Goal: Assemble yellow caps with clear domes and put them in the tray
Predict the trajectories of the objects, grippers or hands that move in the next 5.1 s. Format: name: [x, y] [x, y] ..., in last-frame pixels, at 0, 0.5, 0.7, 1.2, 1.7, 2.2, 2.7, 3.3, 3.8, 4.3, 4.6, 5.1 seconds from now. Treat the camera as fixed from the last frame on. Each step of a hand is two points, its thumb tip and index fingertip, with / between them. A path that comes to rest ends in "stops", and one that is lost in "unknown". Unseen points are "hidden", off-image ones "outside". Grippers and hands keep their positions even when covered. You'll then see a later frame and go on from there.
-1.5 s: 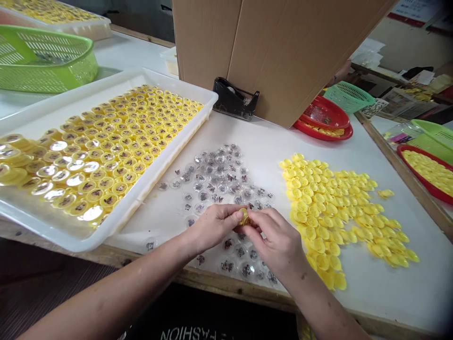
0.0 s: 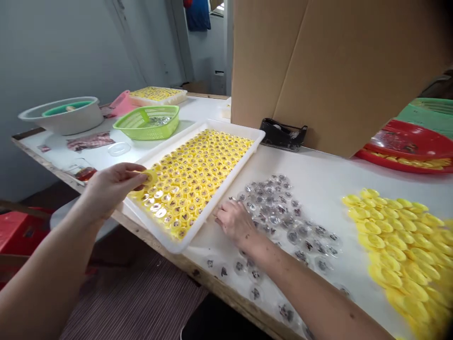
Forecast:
yellow cap with clear dome: [147, 178] [136, 183] [141, 189] hidden hidden hidden hidden hidden hidden hidden hidden hidden
yellow cap: hidden hidden hidden hidden hidden [427, 320] [380, 300] [297, 236] [290, 237] [292, 238] [292, 239] [303, 245]
clear dome with printed picture: hidden hidden hidden hidden hidden hidden hidden hidden hidden hidden [330, 272] [326, 254]
left hand: [150, 175]/[147, 170] [144, 189]/[147, 185] [145, 195]/[150, 194] unknown
right hand: [220, 216]/[218, 220] [220, 214]/[218, 220] [228, 219]/[227, 224] [350, 253]/[349, 254] outside/[452, 323] [414, 313]/[430, 320] [389, 309]/[390, 307] [332, 260]/[327, 251] [337, 275]/[327, 275] [334, 274]/[321, 265] [335, 281]/[326, 269] [335, 254]/[323, 239]

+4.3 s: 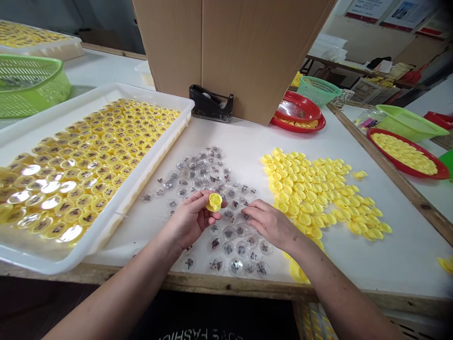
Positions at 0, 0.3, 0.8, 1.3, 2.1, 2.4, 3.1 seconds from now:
yellow cap: [214, 202] [215, 203] [222, 205] [220, 214] [226, 218] stops
clear dome with printed picture: hidden [247, 219] [236, 206] [223, 209] [230, 216] [230, 215] [226, 215]
left hand: [212, 196]/[214, 195] [213, 197]/[216, 196] [218, 201]/[223, 199] [221, 201]/[222, 207] [225, 209]/[227, 214] [225, 209]/[226, 216] [224, 214]/[228, 209]
right hand: [250, 219]/[241, 216] [250, 224]/[244, 218] [241, 204]/[235, 195] [228, 208]/[221, 203] [234, 222]/[226, 213] [233, 222]/[226, 214] [230, 219]/[223, 211]

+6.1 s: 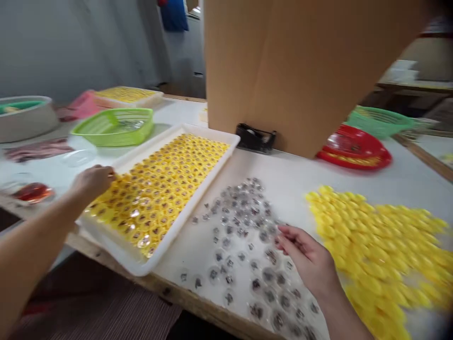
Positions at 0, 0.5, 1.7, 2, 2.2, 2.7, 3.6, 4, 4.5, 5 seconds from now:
yellow cap: hidden hidden hidden hidden hidden hidden [346, 265] [340, 262] [313, 270] [311, 270]
clear dome with printed picture: hidden hidden hidden hidden hidden hidden hidden hidden [284, 269] [320, 305]
left hand: [125, 173]/[121, 177] [183, 205]/[182, 196] [259, 256]/[259, 261] [261, 256]/[268, 248] [261, 259]/[263, 262] [258, 264]/[264, 258] [269, 265]/[271, 255] [273, 270]/[274, 255] [293, 285]/[288, 262] [321, 314]/[334, 295]
right hand: [283, 238]/[280, 230] [281, 228]/[273, 225] [262, 224]/[255, 220] [261, 223]/[256, 223] [267, 223]/[264, 226] [254, 223]/[253, 223] [349, 251]/[341, 254] [347, 271]/[340, 260] [314, 274]/[306, 267] [326, 302]/[318, 302]

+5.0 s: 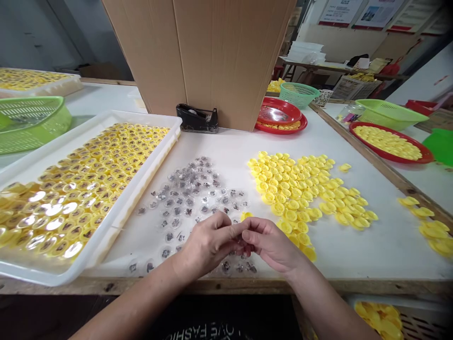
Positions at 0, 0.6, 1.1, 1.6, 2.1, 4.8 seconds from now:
yellow cap: [246, 216] [246, 216] [249, 218] [233, 218] [228, 224] [92, 178]
clear dome with printed picture: [241, 238] [266, 234] [268, 221] [240, 216] [233, 222] hidden
left hand: [241, 243]/[250, 227] [261, 245]/[259, 213] [249, 223]/[253, 216] [237, 226]/[236, 219] [233, 234]/[235, 225] [97, 189]/[107, 182]
right hand: [242, 234]/[241, 237] [266, 227]/[268, 233] [274, 216]/[273, 220] [244, 222]/[238, 219] [232, 226]/[227, 219] unknown

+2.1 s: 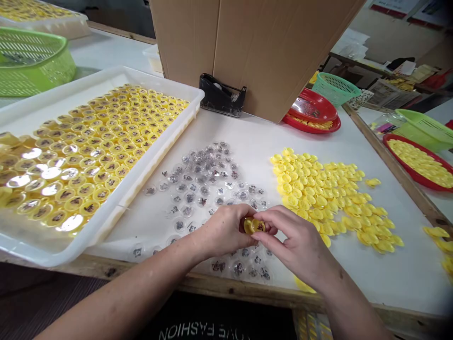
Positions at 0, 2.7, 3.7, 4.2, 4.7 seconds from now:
yellow cap: [252, 226] [96, 144] outside outside hidden
left hand: [256, 238]/[257, 227] [104, 159]/[115, 152] outside outside outside/[8, 147]

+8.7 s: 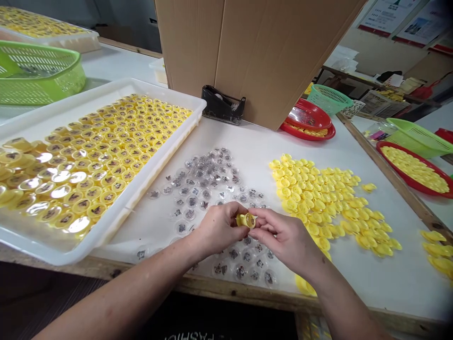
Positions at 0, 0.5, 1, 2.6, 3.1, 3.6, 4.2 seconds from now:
yellow cap: [244, 220] [249, 222] [249, 226] [245, 219] [14, 191] hidden hidden
left hand: [247, 231]/[249, 224] [247, 231]/[257, 222] [246, 232]/[255, 225] [247, 227]/[246, 213] [21, 202]/[34, 194] [18, 206]/[40, 203] [119, 184]/[126, 173]

